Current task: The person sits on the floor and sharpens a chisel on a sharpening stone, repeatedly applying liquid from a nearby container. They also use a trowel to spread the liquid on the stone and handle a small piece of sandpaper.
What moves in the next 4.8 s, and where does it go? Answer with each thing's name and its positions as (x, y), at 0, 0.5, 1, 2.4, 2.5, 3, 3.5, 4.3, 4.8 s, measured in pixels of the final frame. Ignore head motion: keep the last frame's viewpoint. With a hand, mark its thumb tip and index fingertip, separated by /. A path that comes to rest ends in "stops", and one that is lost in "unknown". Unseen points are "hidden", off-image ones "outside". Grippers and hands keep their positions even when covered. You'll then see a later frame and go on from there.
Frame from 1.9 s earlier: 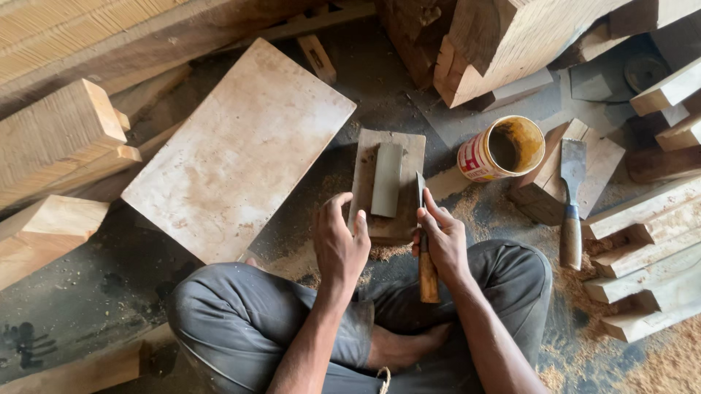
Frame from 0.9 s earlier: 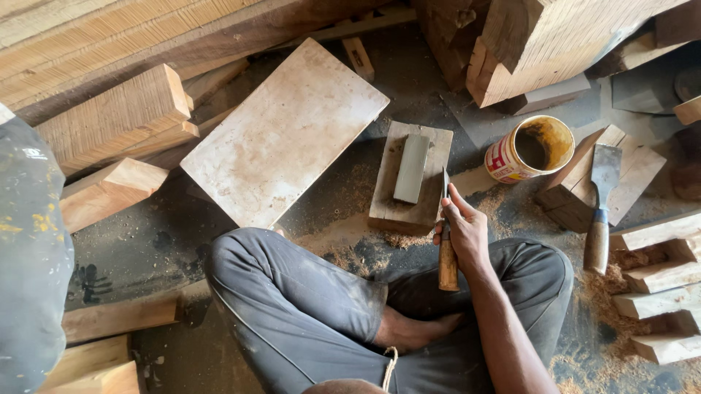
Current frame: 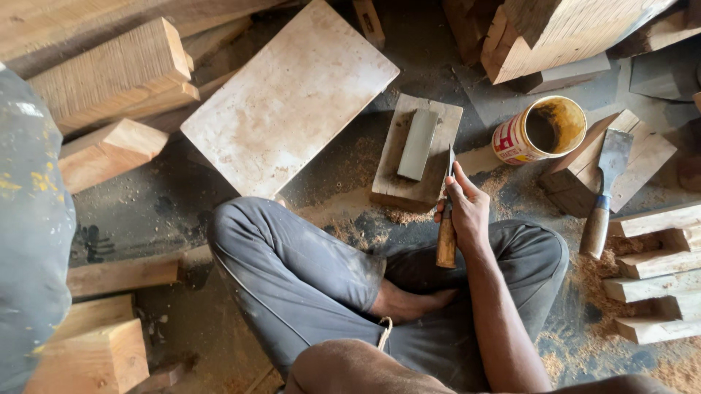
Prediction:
wide chisel with light wooden handle: (448, 207) (443, 206) (514, 199) (582, 200) (585, 200) (525, 190) (489, 190) (460, 186) (456, 198)
left hand: (460, 228)/(473, 211) (475, 240)/(493, 214) (372, 132)/(368, 131) (394, 139)/(383, 131) (393, 139)/(383, 134) (396, 143)/(385, 136) (391, 146)/(386, 136) (398, 141)/(388, 136) (395, 161)/(391, 143)
right hand: (449, 179)/(453, 161) (442, 178)/(450, 161) (523, 170)/(540, 148) (568, 204)/(581, 205) (565, 203)/(586, 191) (572, 201)/(506, 191) (532, 192)/(472, 188) (483, 179)/(448, 181) (457, 229)/(465, 188)

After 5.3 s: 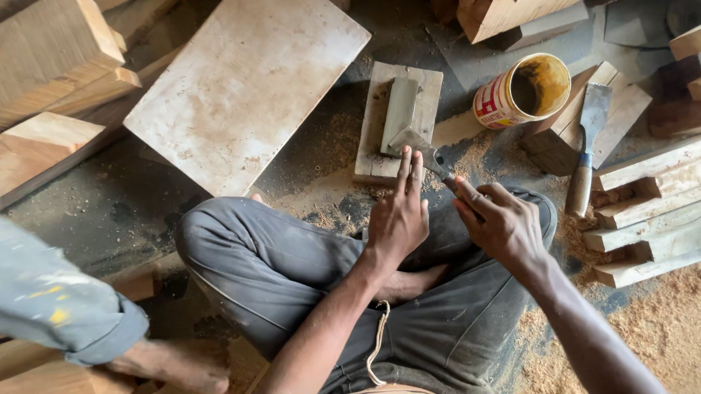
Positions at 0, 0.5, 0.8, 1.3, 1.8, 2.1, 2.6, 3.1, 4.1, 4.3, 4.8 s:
wide chisel with light wooden handle: (447, 177) (456, 128) (451, 181) (465, 156) (465, 109) (459, 184) (458, 154) (455, 125) (461, 110) (463, 133) (458, 97)
left hand: (413, 201)/(411, 156) (423, 152)/(416, 98) (431, 208)/(410, 154) (441, 173)/(420, 126) (439, 122)/(425, 73) (411, 190)/(421, 151) (408, 172)/(415, 134) (403, 133)/(412, 96) (414, 117)/(422, 77) (410, 151)/(420, 110) (414, 109)/(423, 72)
right hand: (456, 205)/(454, 181) (466, 152)/(464, 126) (467, 204)/(460, 182) (476, 174)/(469, 157) (478, 129)/(471, 118) (479, 199)/(467, 179) (475, 171)/(467, 159) (467, 143)/(459, 129) (474, 125)/(467, 106) (479, 154)/(469, 134) (479, 119)/(471, 101)

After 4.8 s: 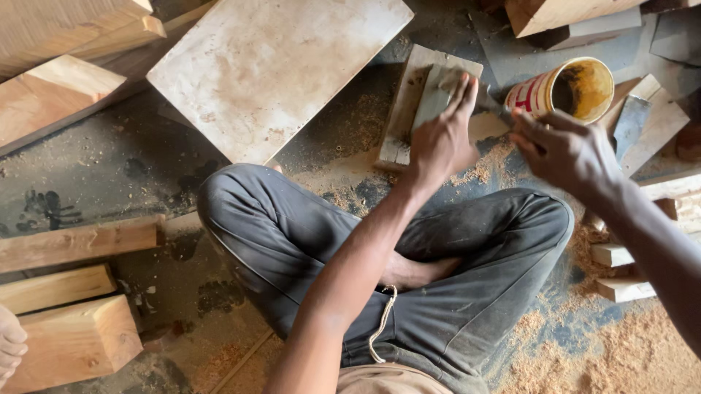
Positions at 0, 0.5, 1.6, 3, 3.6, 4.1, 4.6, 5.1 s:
wide chisel with light wooden handle: (501, 112) (498, 116) (495, 137) (501, 143) (501, 140) (505, 130) (490, 200) (500, 171)
left hand: (452, 116)/(468, 80) (453, 111)/(467, 76) (450, 150)/(456, 103) (458, 155)/(468, 110) (458, 151)/(467, 105) (460, 128)/(473, 88) (451, 215)/(453, 162) (446, 190)/(453, 135)
right hand: (519, 137)/(514, 118) (516, 137)/(512, 119) (510, 156)/(508, 138) (517, 164)/(510, 143) (516, 165)/(511, 143) (513, 149)/(513, 131) (501, 224)/(500, 193) (514, 167)/(502, 182)

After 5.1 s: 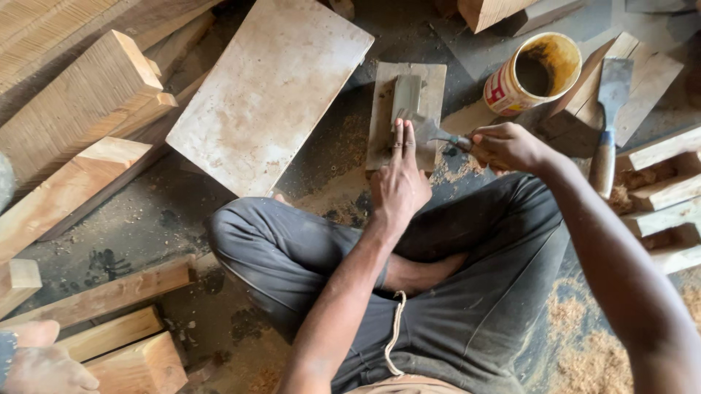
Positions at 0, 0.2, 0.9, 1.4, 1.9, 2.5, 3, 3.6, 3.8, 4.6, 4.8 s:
wide chisel with light wooden handle: (460, 141) (457, 142) (457, 126) (452, 98) (438, 111) (448, 111) (447, 120) (443, 148) (442, 149) (452, 118) (457, 110)
left hand: (414, 169)/(402, 116) (423, 181)/(397, 123) (410, 159)/(396, 116) (415, 133)/(394, 81) (416, 133)/(399, 103) (427, 135)/(410, 73) (419, 160)/(398, 93) (424, 187)/(399, 121) (419, 185)/(397, 124) (423, 156)/(394, 97) (427, 147)/(402, 83)
right hand: (475, 136)/(471, 153) (467, 141)/(468, 146) (418, 118)/(412, 92) (415, 95)/(409, 83) (400, 91)/(404, 71) (409, 97)/(408, 72) (399, 111)/(405, 91) (400, 149)/(397, 118) (398, 150)/(394, 121) (409, 114)/(405, 97) (409, 107)/(407, 103)

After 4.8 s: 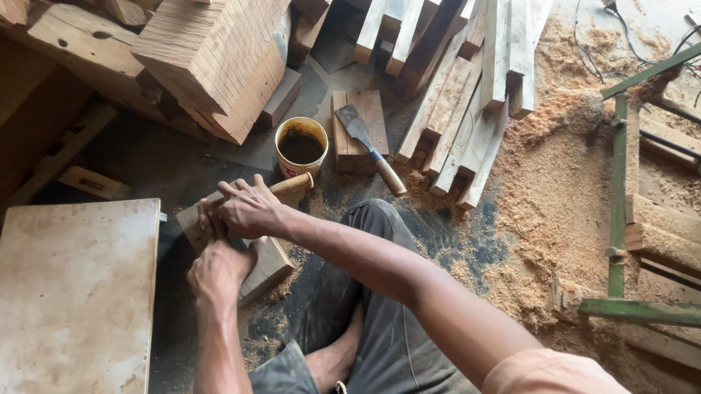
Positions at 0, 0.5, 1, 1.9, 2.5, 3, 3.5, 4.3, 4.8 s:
wide chisel with light wooden handle: (261, 196) (281, 237) (254, 193) (255, 195) (269, 210) (263, 223) (256, 206) (261, 219) (259, 215)
left hand: (262, 240)/(197, 211) (284, 281)/(219, 254) (260, 239)/(192, 204) (260, 239)/(196, 205) (275, 254)/(219, 232) (273, 273)/(206, 242) (257, 250)/(207, 226) (264, 269)/(211, 241) (265, 271)/(206, 238)
right hand: (220, 223)/(217, 219) (243, 264)/(222, 247) (218, 217)/(201, 208) (219, 217)/(197, 203) (239, 237)/(215, 227) (234, 257)/(207, 245) (221, 229)/(201, 217) (230, 247)/(208, 235) (232, 245)/(205, 230)

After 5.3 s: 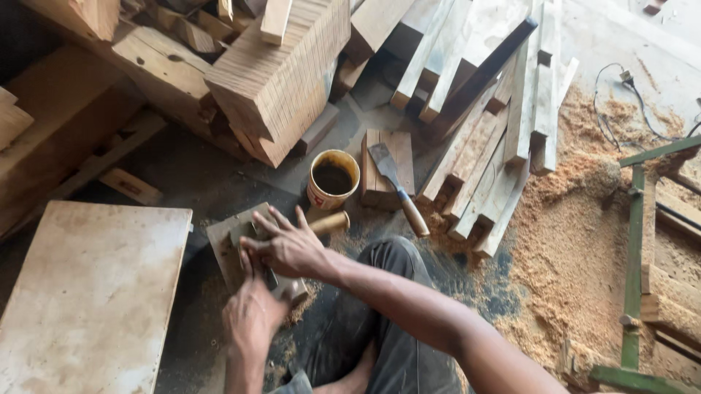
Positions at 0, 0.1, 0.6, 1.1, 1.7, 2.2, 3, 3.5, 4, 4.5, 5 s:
wide chisel with light wooden handle: (297, 233) (291, 215) (301, 230) (298, 214) (307, 247) (293, 204) (300, 215) (303, 241) (289, 198) (314, 239) (299, 213)
left hand: (296, 284)/(241, 241) (290, 267)/(235, 228) (300, 287)/(245, 243) (294, 256)/(238, 216) (308, 304)/(252, 259) (290, 247)/(238, 202) (297, 253)/(242, 212) (307, 288)/(239, 258) (287, 234)/(217, 214) (326, 286)/(251, 260) (309, 254)/(237, 231)
right hand: (263, 260)/(241, 241) (259, 240)/(236, 224) (265, 261)/(243, 239) (256, 233)/(239, 215) (267, 276)/(247, 256) (253, 224)/(235, 205) (261, 231)/(242, 213) (267, 266)/(248, 244) (248, 217)/(228, 197) (276, 263)/(256, 244) (265, 231)/(239, 214)

